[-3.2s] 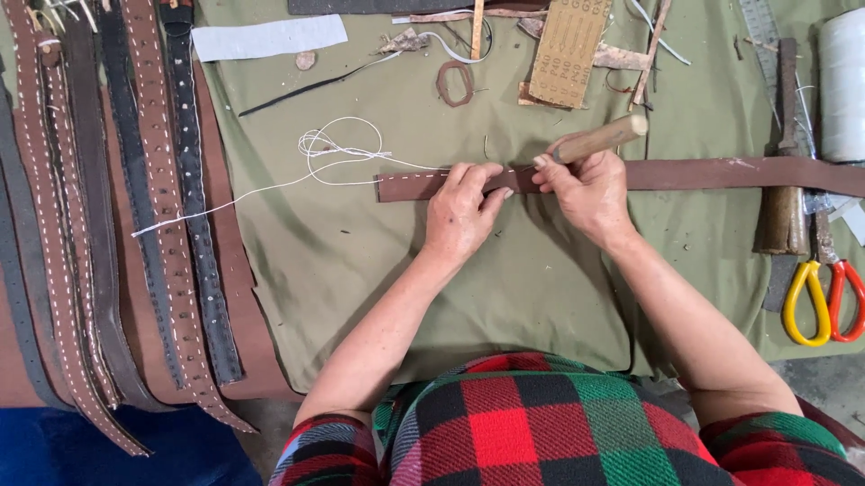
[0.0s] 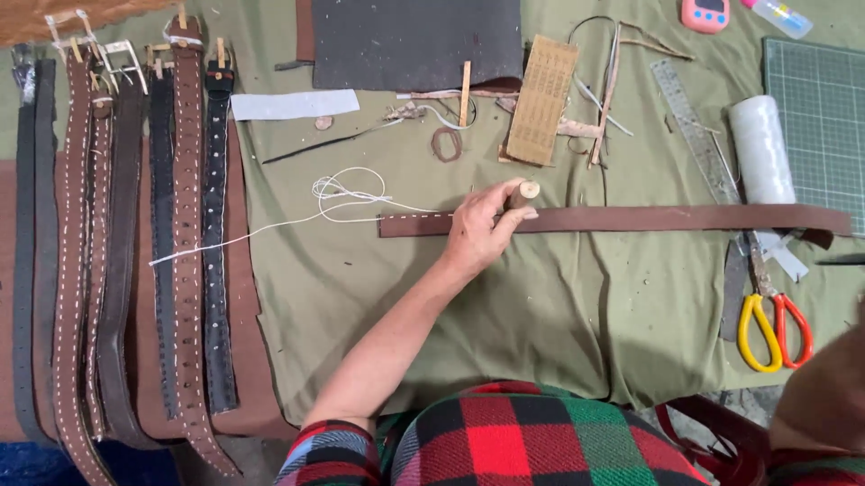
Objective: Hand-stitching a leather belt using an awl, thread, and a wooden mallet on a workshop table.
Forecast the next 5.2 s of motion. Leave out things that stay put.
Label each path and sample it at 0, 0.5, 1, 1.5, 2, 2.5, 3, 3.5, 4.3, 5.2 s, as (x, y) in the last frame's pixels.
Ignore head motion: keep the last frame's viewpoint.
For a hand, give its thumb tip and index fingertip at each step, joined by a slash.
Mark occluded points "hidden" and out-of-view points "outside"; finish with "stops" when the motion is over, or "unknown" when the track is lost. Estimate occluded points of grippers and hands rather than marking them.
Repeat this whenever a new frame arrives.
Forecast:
awl with light wooden handle: (522, 196) (522, 198) (509, 195) (496, 198) (488, 196) (497, 194) (503, 205) (508, 199) (502, 211) (518, 206)
large wooden-handled chisel (mallet): hidden (656, 152) (532, 159) (527, 161) (527, 159) (540, 157) (528, 161) stops
left hand: (534, 209)/(527, 186) (525, 213)/(527, 184) (530, 208)/(509, 190) (519, 213)/(500, 192) (503, 201)/(482, 185) (500, 203)/(500, 173) (516, 217)/(501, 193) (512, 210)/(507, 185) (510, 217)/(494, 192) (529, 215)/(514, 191)

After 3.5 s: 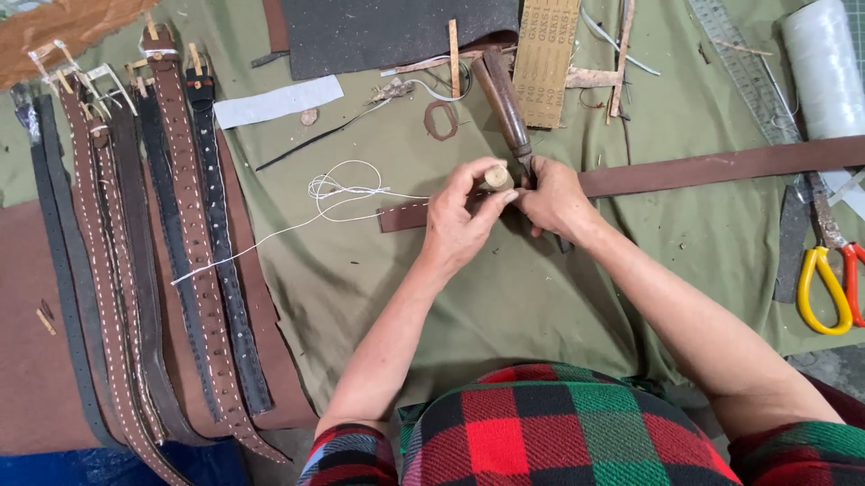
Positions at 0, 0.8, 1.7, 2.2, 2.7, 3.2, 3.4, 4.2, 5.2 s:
awl with light wooden handle: (499, 181) (494, 194) (510, 187) (515, 180) (507, 173) (500, 176) (513, 173) (262, 127) (481, 196)
large wooden-handled chisel (mallet): (515, 132) (517, 133) (521, 133) (520, 132) (520, 129) (523, 134) (516, 125) (544, 141) (620, 169)
left hand: (508, 190)/(498, 163) (508, 197)/(486, 173) (527, 193)/(508, 168) (532, 187)/(519, 166) (523, 185)/(507, 158) (524, 187)/(501, 149) (536, 184)/(536, 144) (291, 116)/(260, 101) (555, 258)/(562, 247)
right hand: (519, 193)/(522, 193) (518, 192)/(524, 194) (518, 187)/(524, 191) (515, 186)/(523, 191) (517, 185)/(525, 192) (515, 190)/(528, 192) (519, 190)/(524, 191) (523, 217)/(554, 204) (555, 257)/(596, 244)

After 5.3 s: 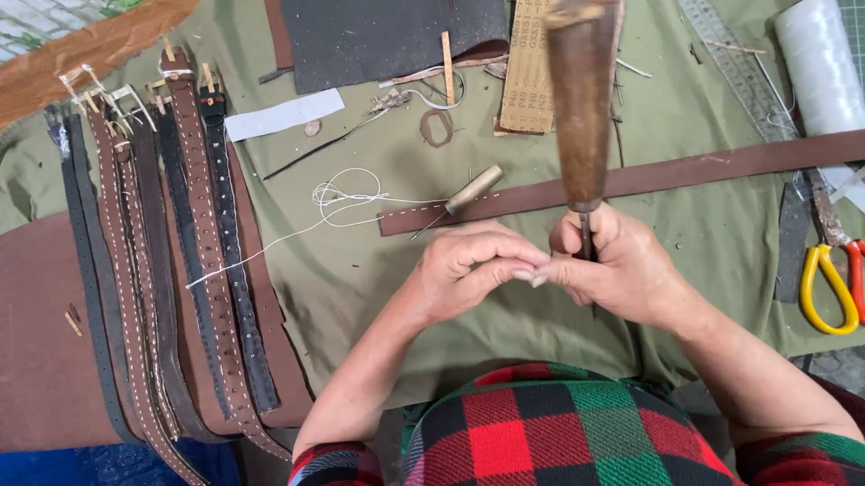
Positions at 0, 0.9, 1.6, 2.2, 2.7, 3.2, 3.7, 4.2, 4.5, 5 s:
awl with light wooden handle: (465, 197) (465, 197) (465, 197) (465, 197) (465, 197) (465, 197) (473, 183) (491, 154) (497, 163) (497, 165)
large wooden-handled chisel (mallet): (584, 175) (544, 194) (602, 179) (676, 199) (678, 218) (662, 189) (659, 205) (666, 207) (662, 208) (658, 209)
left hand: (534, 268)/(542, 260) (536, 299)/(551, 301) (514, 272)/(526, 270) (520, 296)/(528, 294) (549, 291)/(553, 286) (429, 193)/(435, 194) (481, 195)/(469, 178) (497, 167)/(482, 131) (503, 174)/(491, 141) (502, 175)/(489, 140)
right hand: (537, 269)/(574, 250) (537, 316)/(560, 276) (541, 281)/(577, 259) (564, 278)/(616, 264) (558, 272)/(612, 261) (617, 241)/(625, 233) (669, 254)/(668, 241) (660, 256)/(658, 250) (654, 260)/(650, 257) (651, 258)/(654, 248)

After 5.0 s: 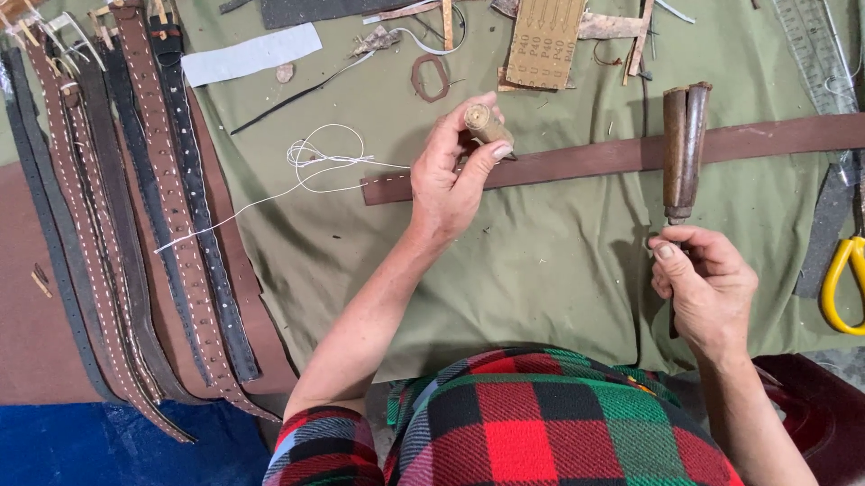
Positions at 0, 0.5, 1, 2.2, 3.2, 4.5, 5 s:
awl with light wooden handle: (493, 134) (487, 134) (486, 136) (491, 137) (511, 152) (475, 141) (482, 144)
large wooden-handled chisel (mallet): (679, 189) (673, 189) (667, 188) (664, 185) (817, 122) (619, 106) (608, 68)
left hand: (500, 144)/(486, 100) (495, 145)/(483, 102) (495, 146)/(483, 103) (503, 149)/(491, 105) (526, 163)/(523, 121) (514, 150)/(477, 119) (508, 157)/(494, 113)
right hand: (662, 245)/(667, 232) (660, 244)/(663, 233) (655, 241)/(658, 232) (654, 239)/(654, 230) (791, 201)/(819, 165) (622, 156)/(655, 92) (567, 142)/(569, 125)

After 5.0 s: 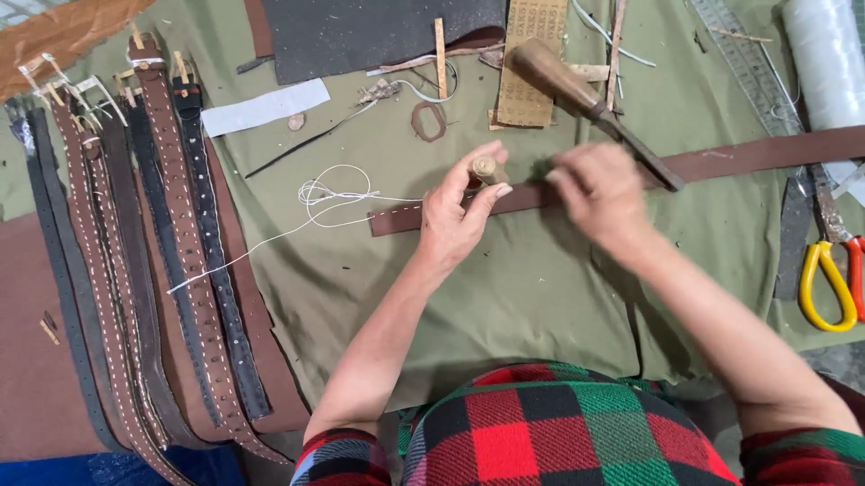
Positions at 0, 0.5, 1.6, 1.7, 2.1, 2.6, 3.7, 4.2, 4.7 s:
left hand: (509, 186)/(495, 148) (508, 184)/(498, 141) (499, 182)/(474, 141) (501, 183)/(477, 140) (504, 181)/(481, 140) (507, 179)/(485, 139) (523, 179)/(503, 138) stops
right hand: (558, 172)/(558, 158) (511, 203)/(528, 186) (538, 209)/(543, 196) (538, 209)/(543, 197) (539, 208)/(545, 197) (539, 208)/(544, 196) (554, 203)/(552, 199) (556, 214)/(570, 215) (556, 216)/(568, 217)

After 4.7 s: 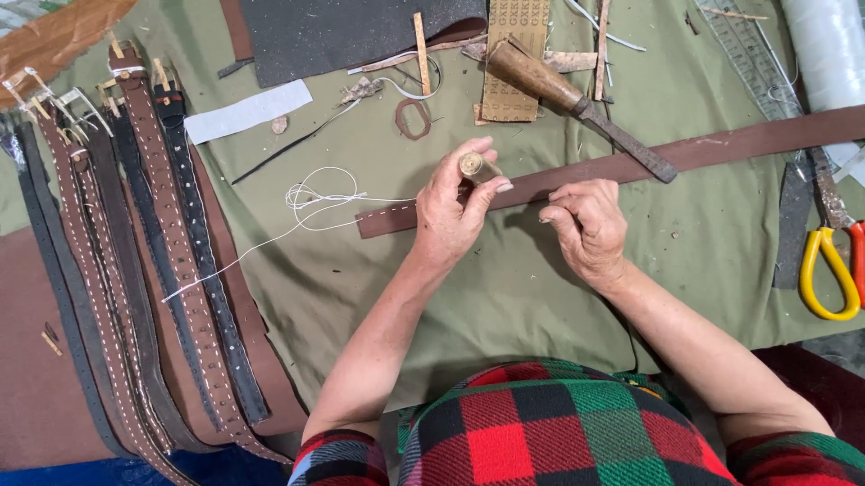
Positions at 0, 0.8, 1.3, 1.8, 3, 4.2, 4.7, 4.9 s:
awl with light wooden handle: (481, 170) (493, 174) (502, 169) (496, 170) (489, 180) (474, 188) (383, 165) (421, 162)
large wooden-handled chisel (mallet): (570, 100) (572, 98) (543, 166) (551, 160) (556, 139) stops
left hand: (507, 179)/(485, 139) (514, 189)/(500, 147) (518, 184)/(496, 181) (516, 186)/(502, 167) (508, 193)/(496, 151) (507, 196)/(485, 175) (392, 162)/(368, 143) (428, 166)/(399, 134)
right hand: (541, 212)/(554, 212) (584, 129)/(592, 86) (576, 193)/(569, 134) (581, 186)/(584, 128) (529, 194)/(548, 171) stops

